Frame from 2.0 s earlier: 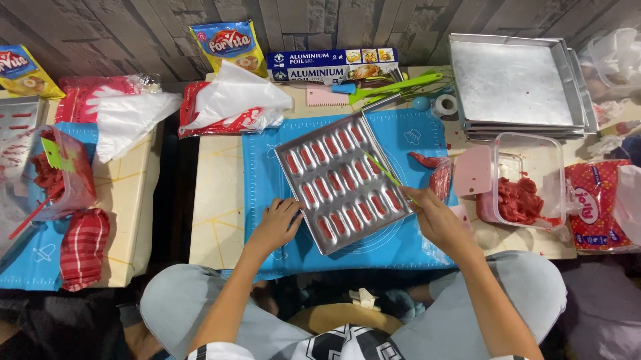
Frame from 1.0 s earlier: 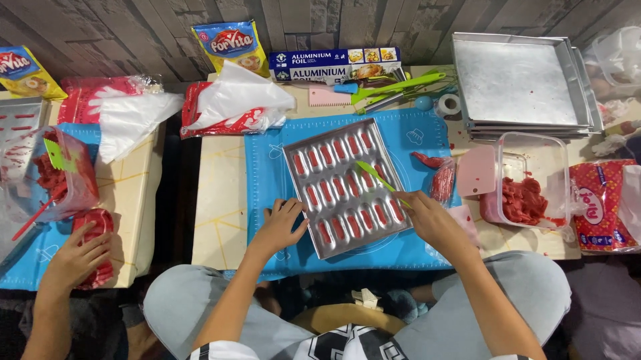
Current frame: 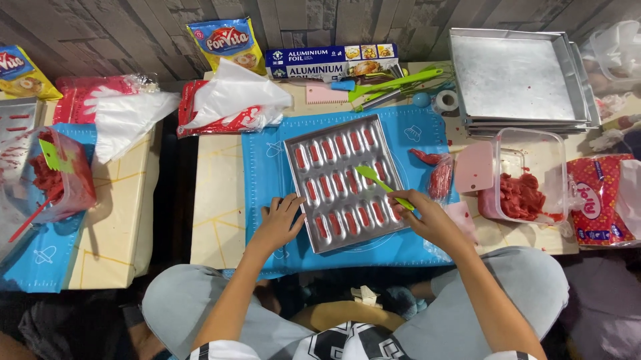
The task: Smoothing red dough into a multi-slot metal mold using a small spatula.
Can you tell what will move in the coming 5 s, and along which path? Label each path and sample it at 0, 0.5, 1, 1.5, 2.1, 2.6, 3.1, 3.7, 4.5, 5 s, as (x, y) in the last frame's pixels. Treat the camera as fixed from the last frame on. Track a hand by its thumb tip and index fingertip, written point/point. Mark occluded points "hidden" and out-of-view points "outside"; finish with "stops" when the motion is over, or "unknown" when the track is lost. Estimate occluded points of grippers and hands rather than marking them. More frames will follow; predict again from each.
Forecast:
multi-slot metal mold tray: (347, 183) (347, 183) (347, 183) (354, 182) (353, 183) (353, 183) (353, 183) (353, 183) (359, 185) (360, 185)
small green spatula: (385, 187) (399, 183) (424, 158) (395, 190) (381, 195) (385, 201) (387, 207) (423, 189) (398, 199) (398, 197)
left hand: (304, 215)/(304, 202) (310, 225)/(304, 199) (317, 248)/(306, 205) (317, 248)/(309, 206) (316, 246)/(309, 206) (316, 245)/(309, 207) (316, 245)/(309, 207) (316, 245)/(309, 207) (320, 245)/(316, 209) (320, 246)/(316, 209)
right hand: (398, 208)/(392, 200) (420, 190)/(408, 189) (450, 198)/(449, 193) (415, 210)/(410, 196) (409, 217)/(393, 206) (412, 223)/(403, 213) (408, 229)/(398, 216) (435, 213)/(425, 198) (414, 205)/(403, 200) (415, 202)/(402, 198)

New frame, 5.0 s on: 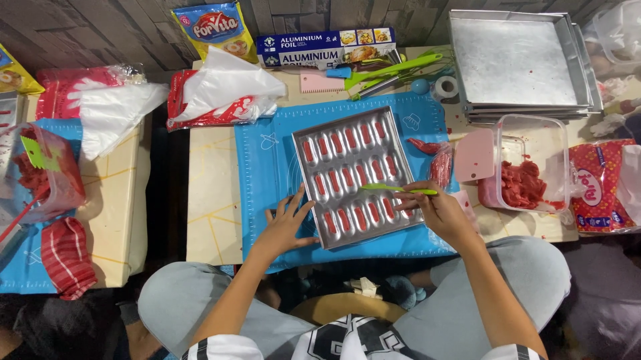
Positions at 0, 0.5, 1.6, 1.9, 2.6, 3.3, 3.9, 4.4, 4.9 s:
multi-slot metal mold tray: (358, 177) (358, 177) (358, 177) (358, 177) (358, 177) (360, 181) (365, 195) (365, 195) (375, 209)
small green spatula: (399, 189) (400, 188) (379, 163) (403, 164) (475, 135) (436, 169) (379, 170) (394, 172) (403, 171)
left hand: (319, 239)/(314, 202) (319, 240)/(314, 203) (323, 244)/(313, 205) (322, 243)/(313, 205) (321, 245)/(315, 205) (321, 245)/(314, 208) (321, 257)/(316, 214) (321, 258)/(317, 217) (322, 267)/(323, 225)
right hand: (416, 194)/(403, 190) (415, 193)/(402, 189) (377, 150)/(381, 158) (407, 151)/(408, 162) (497, 132)/(487, 136) (462, 157)/(450, 160) (392, 198)/(383, 187) (419, 169)/(409, 169) (417, 176)/(408, 170)

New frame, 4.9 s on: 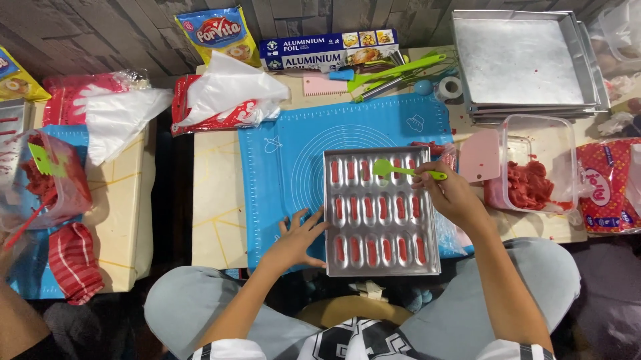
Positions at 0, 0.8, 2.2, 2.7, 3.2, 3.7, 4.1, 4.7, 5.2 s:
small green spatula: (409, 172) (405, 173) (422, 173) (407, 181) (422, 170) (418, 176) (404, 178) (436, 168) (430, 168)
right hand: (422, 177)/(414, 171) (419, 172)/(412, 169) (435, 167)/(426, 168) (417, 185)/(410, 180) (438, 162)/(430, 165) (429, 180)/(420, 175) (408, 184)/(404, 180) (448, 164)/(441, 165) (440, 162)/(434, 163)

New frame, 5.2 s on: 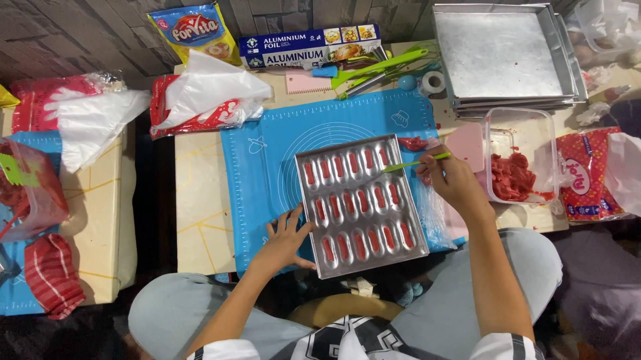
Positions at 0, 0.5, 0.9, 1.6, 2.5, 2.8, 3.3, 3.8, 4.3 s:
small green spatula: (417, 163) (421, 158) (418, 161) (338, 198) (348, 195) (361, 188) (345, 195) (324, 175) (335, 169)
left hand: (316, 268)/(310, 230) (317, 268)/(310, 231) (318, 266)/(310, 230) (325, 255)/(319, 218) (326, 258)/(319, 223) stops
right hand: (426, 157)/(420, 158) (431, 153)/(425, 154) (427, 157)/(421, 156) (352, 213)/(342, 204) (362, 206)/(355, 205) (371, 204)/(367, 193) (353, 197)/(351, 194) (325, 167)/(331, 168) (331, 165)/(341, 167)

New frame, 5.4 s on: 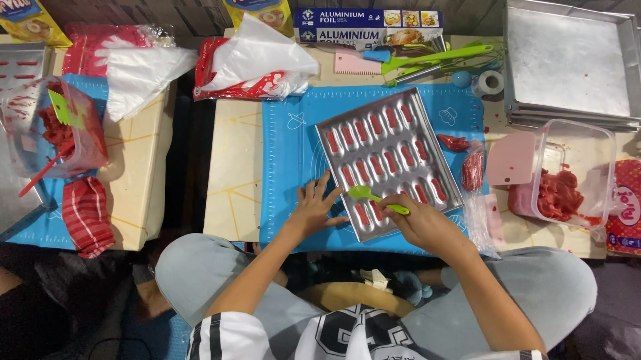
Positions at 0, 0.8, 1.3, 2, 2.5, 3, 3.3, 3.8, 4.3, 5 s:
small green spatula: (379, 200) (363, 175) (391, 188) (378, 170) (397, 169) (404, 170) (404, 168) (406, 186) (459, 186) (407, 207)
left hand: (349, 219)/(341, 190) (350, 216)/(340, 190) (349, 217)/(340, 189) (350, 218)/(341, 190) (349, 218)/(341, 190) (349, 220)/(341, 190) (350, 221)/(341, 191) (347, 218)/(344, 188) (337, 205)/(328, 181) (347, 224)/(338, 192)
right hand: (388, 214)/(382, 207) (369, 171)/(369, 173) (397, 191)/(396, 189) (383, 168)/(384, 168) (396, 165)/(401, 174) (408, 172)/(408, 166) (409, 168)/(410, 162) (409, 221)/(405, 204) (510, 212)/(480, 208) (431, 218)/(413, 212)

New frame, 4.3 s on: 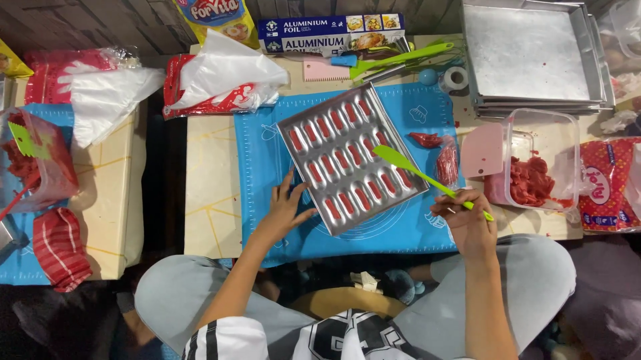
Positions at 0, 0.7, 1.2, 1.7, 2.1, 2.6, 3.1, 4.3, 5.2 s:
small green spatula: (433, 182) (384, 207) (385, 212) (381, 209) (380, 211) (402, 200) (396, 205) (395, 197) (403, 220)
left hand: (317, 211)/(307, 188) (330, 229)/(318, 198) stops
right hand: (483, 203)/(455, 202) (408, 216)/(391, 212) (403, 214)/(390, 211) (401, 210)/(387, 208) (400, 211)/(387, 210) (425, 203)/(412, 200) (420, 205)/(405, 202) (419, 208)/(408, 202) (413, 221)/(409, 220)

